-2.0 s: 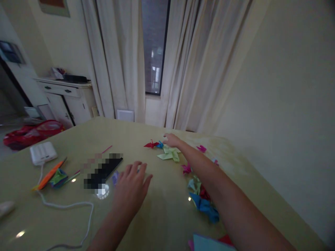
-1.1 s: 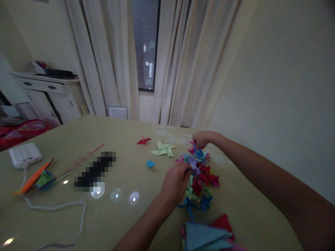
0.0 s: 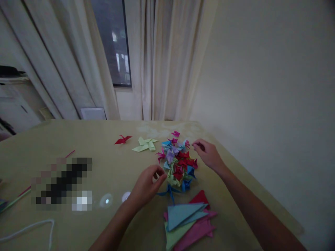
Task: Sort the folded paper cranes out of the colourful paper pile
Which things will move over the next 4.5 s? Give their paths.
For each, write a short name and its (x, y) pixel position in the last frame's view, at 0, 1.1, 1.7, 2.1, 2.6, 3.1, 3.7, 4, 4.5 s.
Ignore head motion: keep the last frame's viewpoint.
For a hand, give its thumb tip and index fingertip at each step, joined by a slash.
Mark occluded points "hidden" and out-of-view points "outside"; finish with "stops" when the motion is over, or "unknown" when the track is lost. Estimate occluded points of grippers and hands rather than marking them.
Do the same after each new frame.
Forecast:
light blue paper tulip: hidden hidden (167, 162) (157, 174) stops
bunch of colourful paper tulips: (181, 172) (181, 174) (179, 175) (178, 179) (178, 179) (178, 180) stops
left hand: (167, 175)/(165, 173) (171, 157)/(170, 148) (165, 166)/(167, 163) (172, 163)/(171, 166) (178, 160)/(181, 160) (174, 165)/(180, 169) (174, 166)/(179, 169) (165, 155)/(169, 159) (129, 145)/(124, 137)
right hand: (192, 146)/(191, 148) (195, 162)/(194, 165) (189, 163)/(185, 157) (186, 163)/(183, 157) (187, 162)/(184, 159) (185, 164)/(182, 160) (185, 164)/(182, 162) (189, 162)/(185, 156) (190, 162)/(185, 158)

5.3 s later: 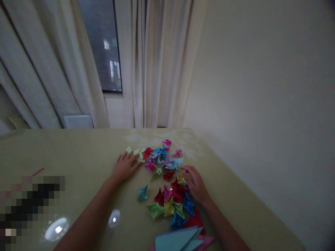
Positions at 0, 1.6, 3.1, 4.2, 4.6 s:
pale green paper pinwheel: (136, 153) (172, 133) (163, 142) stops
left hand: (140, 158)/(138, 151) (170, 133)/(168, 135) (123, 160)/(119, 171) (129, 171)/(115, 184) (131, 170)/(117, 185)
right hand: (184, 171)/(179, 168) (182, 170)/(179, 172) (186, 169)/(183, 172) (195, 163)/(202, 176) (196, 164)/(203, 179)

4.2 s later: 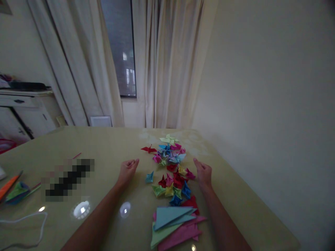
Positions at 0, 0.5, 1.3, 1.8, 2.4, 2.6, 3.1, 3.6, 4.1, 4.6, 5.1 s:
left hand: (140, 160)/(129, 168) (142, 159)/(131, 169) (136, 156)/(132, 169) (136, 161)/(137, 151) (136, 162)/(141, 155) (137, 162)/(142, 155) (137, 162)/(142, 160) (129, 156)/(125, 163) (133, 160)/(124, 168) (153, 174)/(142, 182) (153, 176)/(150, 175)
right hand: (195, 158)/(202, 170) (196, 159)/(202, 173) (201, 158)/(203, 173) (199, 162)/(199, 157) (202, 164)/(198, 160) (201, 165)/(196, 162) (198, 164)/(193, 162) (181, 180)/(178, 182) (180, 178)/(191, 189) (189, 166)/(199, 180) (184, 165)/(184, 165)

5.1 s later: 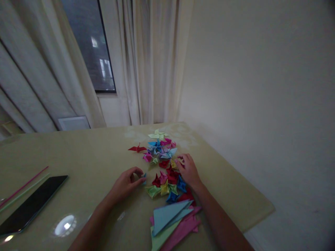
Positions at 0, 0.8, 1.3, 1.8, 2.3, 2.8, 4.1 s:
light blue paper tulip: (143, 180) (157, 184) (156, 182) (154, 185) hidden hidden hidden
bunch of colourful paper tulips: (167, 182) (168, 185) (166, 188) (167, 190) (167, 186) (166, 186) (163, 182)
left hand: (145, 177)/(142, 176) (158, 184)/(161, 172) (158, 182)/(160, 169) (161, 190)/(161, 170) (161, 190)/(161, 173) (163, 206)/(164, 176) (166, 200)/(165, 171)
right hand: (176, 160)/(176, 159) (164, 167)/(163, 160) (162, 174)/(157, 169) (163, 172)/(158, 168) (171, 199)/(164, 166) (175, 202)/(167, 163) (167, 197)/(161, 161)

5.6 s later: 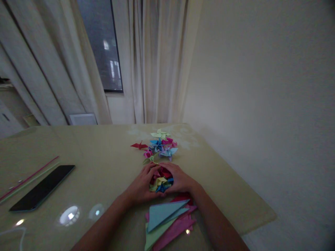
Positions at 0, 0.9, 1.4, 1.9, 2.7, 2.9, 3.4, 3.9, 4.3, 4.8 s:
left hand: (163, 197)/(162, 167) (162, 196)/(161, 166) (164, 192)/(161, 166) (162, 190)/(160, 165) (162, 196)/(161, 166) (163, 197)/(162, 168) (162, 192)/(162, 168) (160, 186)/(161, 170) (159, 185)/(161, 170) (158, 182)/(161, 167)
right hand: (163, 197)/(158, 164) (161, 197)/(156, 169) (161, 196)/(157, 169) (167, 197)/(162, 164) (170, 196)/(165, 163) (165, 199)/(161, 163) (163, 202)/(158, 165) (159, 197)/(157, 169) (160, 189)/(156, 170) (161, 184)/(155, 167)

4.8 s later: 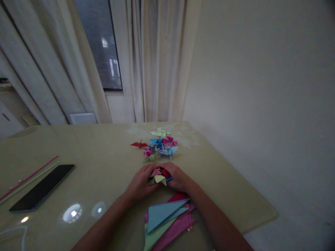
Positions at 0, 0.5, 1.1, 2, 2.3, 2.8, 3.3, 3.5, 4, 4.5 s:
bunch of colourful paper tulips: (160, 176) (160, 177) (161, 177) (161, 175) (161, 144) (159, 150) stops
stack of paper airplanes: (168, 218) (168, 218) (168, 218) (168, 218) (168, 218) (168, 218) (173, 224) (172, 225) (165, 195) (155, 150)
left hand: (159, 181)/(161, 166) (159, 181)/(161, 166) (159, 181)/(161, 167) (159, 179)/(161, 165) (164, 151)/(163, 140) (153, 192)/(155, 170) (163, 233)/(168, 213) (160, 237)/(170, 214) (158, 204)/(165, 191) (133, 155)/(128, 146)
right hand: (161, 182)/(155, 166) (161, 183)/(155, 167) (161, 183)/(155, 167) (162, 182)/(156, 166) (159, 153)/(156, 139) (176, 180)/(175, 158) (174, 236)/(172, 217) (173, 234)/(171, 217) (165, 201)/(168, 188) (174, 155)/(177, 142)

